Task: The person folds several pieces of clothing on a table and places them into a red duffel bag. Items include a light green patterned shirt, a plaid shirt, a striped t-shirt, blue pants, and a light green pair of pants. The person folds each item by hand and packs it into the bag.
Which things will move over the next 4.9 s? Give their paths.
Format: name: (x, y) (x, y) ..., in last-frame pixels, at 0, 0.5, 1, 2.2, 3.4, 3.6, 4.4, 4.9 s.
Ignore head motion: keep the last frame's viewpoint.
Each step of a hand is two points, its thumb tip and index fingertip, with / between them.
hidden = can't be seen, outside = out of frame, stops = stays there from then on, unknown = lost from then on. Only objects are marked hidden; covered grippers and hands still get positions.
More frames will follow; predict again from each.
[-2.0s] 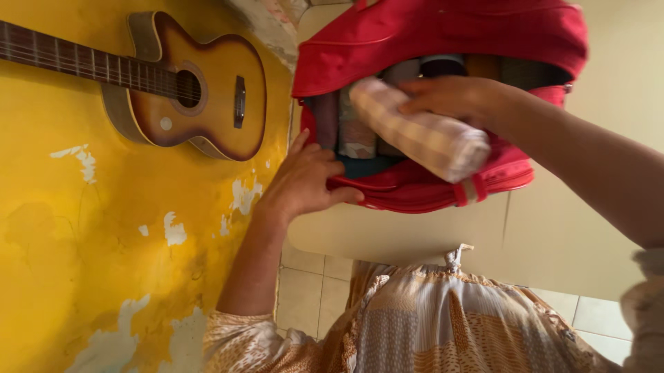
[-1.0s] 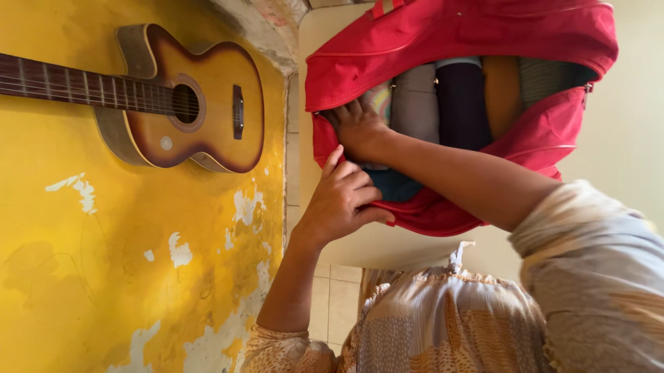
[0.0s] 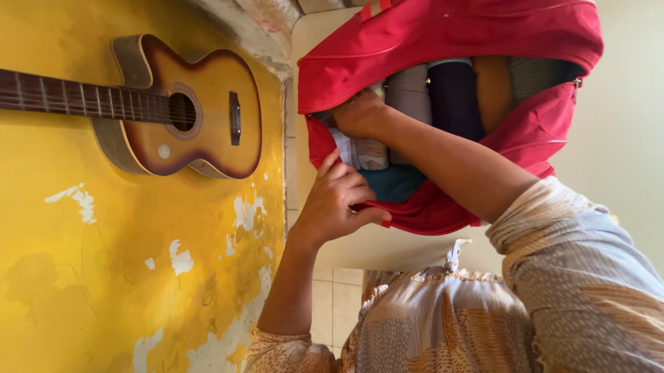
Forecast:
rolled plaid shirt: (343, 139) (362, 138) stops
navy and white striped t-shirt: hidden hidden hidden outside outside (617, 189) outside outside
red duffel bag: (444, 108) (436, 116) (434, 117) (382, 109) stops
left hand: (387, 222)/(370, 203) (399, 205)/(369, 202) (497, 192)/(478, 189) outside (604, 188)/(588, 176) (525, 185)/(506, 178) outside (657, 217)/outside
right hand: (330, 121)/(327, 99) (389, 151)/(372, 95) (621, 168)/(626, 147) outside (627, 253)/(624, 241) (618, 225)/(625, 211) outside outside

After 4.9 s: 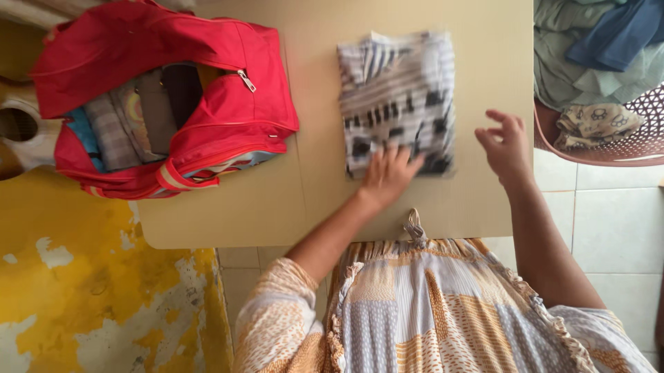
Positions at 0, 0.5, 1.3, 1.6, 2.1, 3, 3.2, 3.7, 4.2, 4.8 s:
navy and white striped t-shirt: (397, 106) (393, 132) (390, 131) (389, 131) (388, 133) (390, 128) (396, 111) (389, 130) (394, 128) (395, 113)
left hand: (408, 165)/(422, 156) (348, 131)/(329, 125) (421, 197)/(425, 164) (417, 206)/(425, 172) (416, 204)/(424, 172) (390, 188)/(365, 148) (361, 164)/(353, 124) (334, 165)/(347, 150) (354, 178)/(357, 162) (356, 150)/(353, 154)
right hand: (477, 131)/(487, 115) (417, 115)/(437, 97) (437, 83)/(444, 58) (438, 69)/(447, 59) (412, 97)/(406, 89) (388, 159)/(382, 133) (414, 118)/(416, 100) (409, 171)/(399, 156) (440, 170)/(421, 152) (441, 132)/(449, 129)

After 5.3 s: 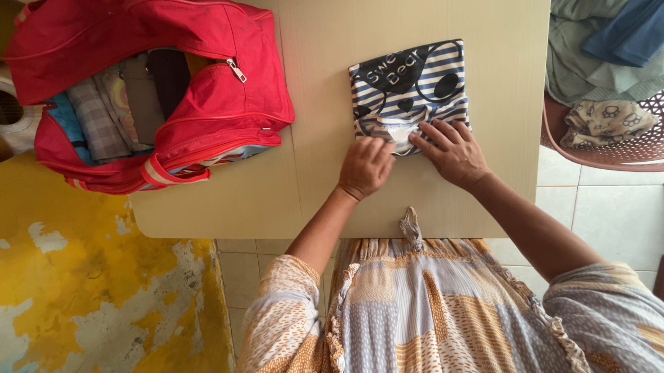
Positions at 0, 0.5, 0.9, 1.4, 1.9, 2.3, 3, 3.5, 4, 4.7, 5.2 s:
navy and white striped t-shirt: (409, 98) (419, 112) (420, 117) (421, 114) (422, 106) (420, 104) (420, 123) (428, 123) (433, 110) (359, 139) (152, 110)
red duffel bag: (154, 91) (154, 91) (154, 91) (154, 91) (154, 91) (154, 91) (154, 91) (154, 91) (154, 91) (154, 91) (146, 78)
left hand: (392, 158)/(390, 144) (393, 157)/(395, 146) (394, 167)/(399, 159) (401, 157)/(406, 151) (409, 157)/(412, 135) (400, 136)/(408, 127) (406, 146)/(411, 131) (401, 138)/(405, 114) (373, 165)/(371, 157) (248, 170)/(243, 158) (124, 180)/(121, 175)
right hand: (428, 153)/(412, 137) (430, 151)/(425, 143) (416, 175)/(413, 150) (424, 175)/(417, 152) (429, 133)/(431, 122) (428, 150)/(424, 124) (427, 144)/(427, 127) (419, 143)/(422, 117) (429, 117)/(437, 98) (364, 125)/(350, 133) (106, 90)/(132, 85)

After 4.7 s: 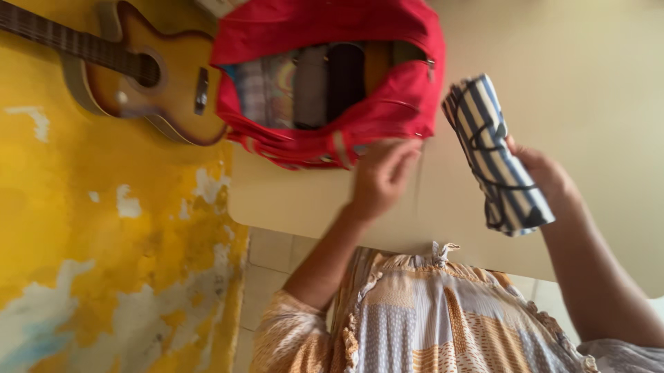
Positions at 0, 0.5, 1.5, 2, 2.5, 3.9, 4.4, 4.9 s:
navy and white striped t-shirt: (497, 155) (316, 85) (269, 94) (266, 85) (264, 86) (275, 86) stops
red duffel bag: (327, 78) (322, 58) (322, 66) (320, 63) (322, 65) (341, 78) (335, 78) (318, 84)
left hand: (413, 156)/(414, 143) (281, 140)/(267, 136) (265, 129)/(251, 131) (266, 119)/(252, 126) (273, 116)/(254, 126) (327, 114)/(335, 39) (367, 152)/(361, 115) (471, 163)/(466, 148)
right hand: (510, 143)/(485, 148) (288, 57)/(295, 59) (262, 111)/(259, 51) (287, 105)/(279, 46) (271, 111)/(258, 60) (346, 141)/(368, 141) (376, 120)/(373, 105) (502, 179)/(496, 175)

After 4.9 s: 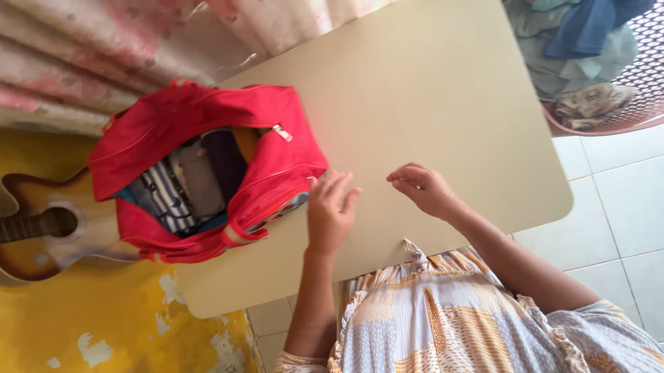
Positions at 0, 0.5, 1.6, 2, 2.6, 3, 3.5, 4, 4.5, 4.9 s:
blue pants: (588, 26) (588, 26) (605, 6) outside (494, 123) (432, 163) (400, 175) (515, 84) (427, 148) (419, 155)
left hand: (357, 189)/(349, 177) (435, 187)/(428, 174) (545, 119)/(538, 112) (552, 85)/(545, 92) (404, 182)/(407, 161) (346, 210)/(335, 192) (452, 130)/(451, 126) (461, 71)/(482, 47) (315, 228)/(310, 222) (309, 225)/(299, 236)
right hand: (395, 184)/(390, 181) (485, 154)/(477, 152) (575, 39)/(578, 39) (646, 54)/(634, 29) (501, 169)/(496, 166) (503, 144)/(538, 120) (462, 198)/(467, 179) (462, 143)/(466, 123) (464, 191)/(464, 183) (427, 194)/(419, 174)

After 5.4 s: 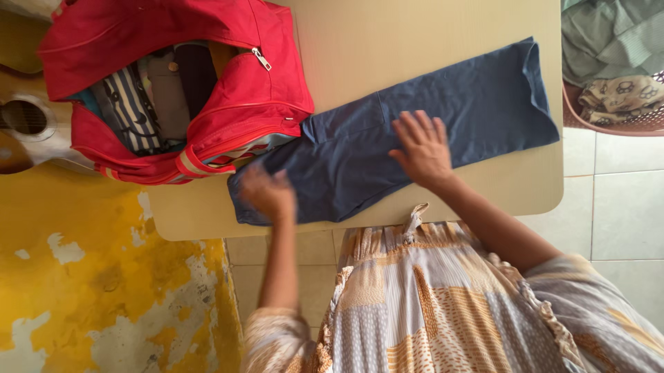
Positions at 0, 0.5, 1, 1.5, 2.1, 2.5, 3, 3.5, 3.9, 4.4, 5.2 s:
blue pants: (399, 135) (391, 137) (396, 136) (417, 123) (441, 120) (435, 115) (427, 98) (391, 101) (388, 100) (379, 98) (379, 96)
left hand: (284, 172)/(258, 167) (341, 170)/(318, 150) (263, 178)/(240, 170) (321, 183)/(304, 170) (386, 175)/(371, 145) (384, 171)/(376, 138) (392, 157)/(401, 138) (348, 147)/(374, 130) (374, 172)/(381, 161) (355, 147)/(357, 158) (390, 168)/(383, 142)
right hand: (391, 153)/(395, 123) (496, 78)/(527, 53) (416, 125)/(428, 96) (382, 156)/(372, 151) (468, 124)/(482, 95) (411, 129)/(418, 97) (453, 112)/(448, 100) (448, 130)/(420, 116) (447, 151)/(428, 149) (434, 110)/(437, 114) (411, 157)/(399, 142)

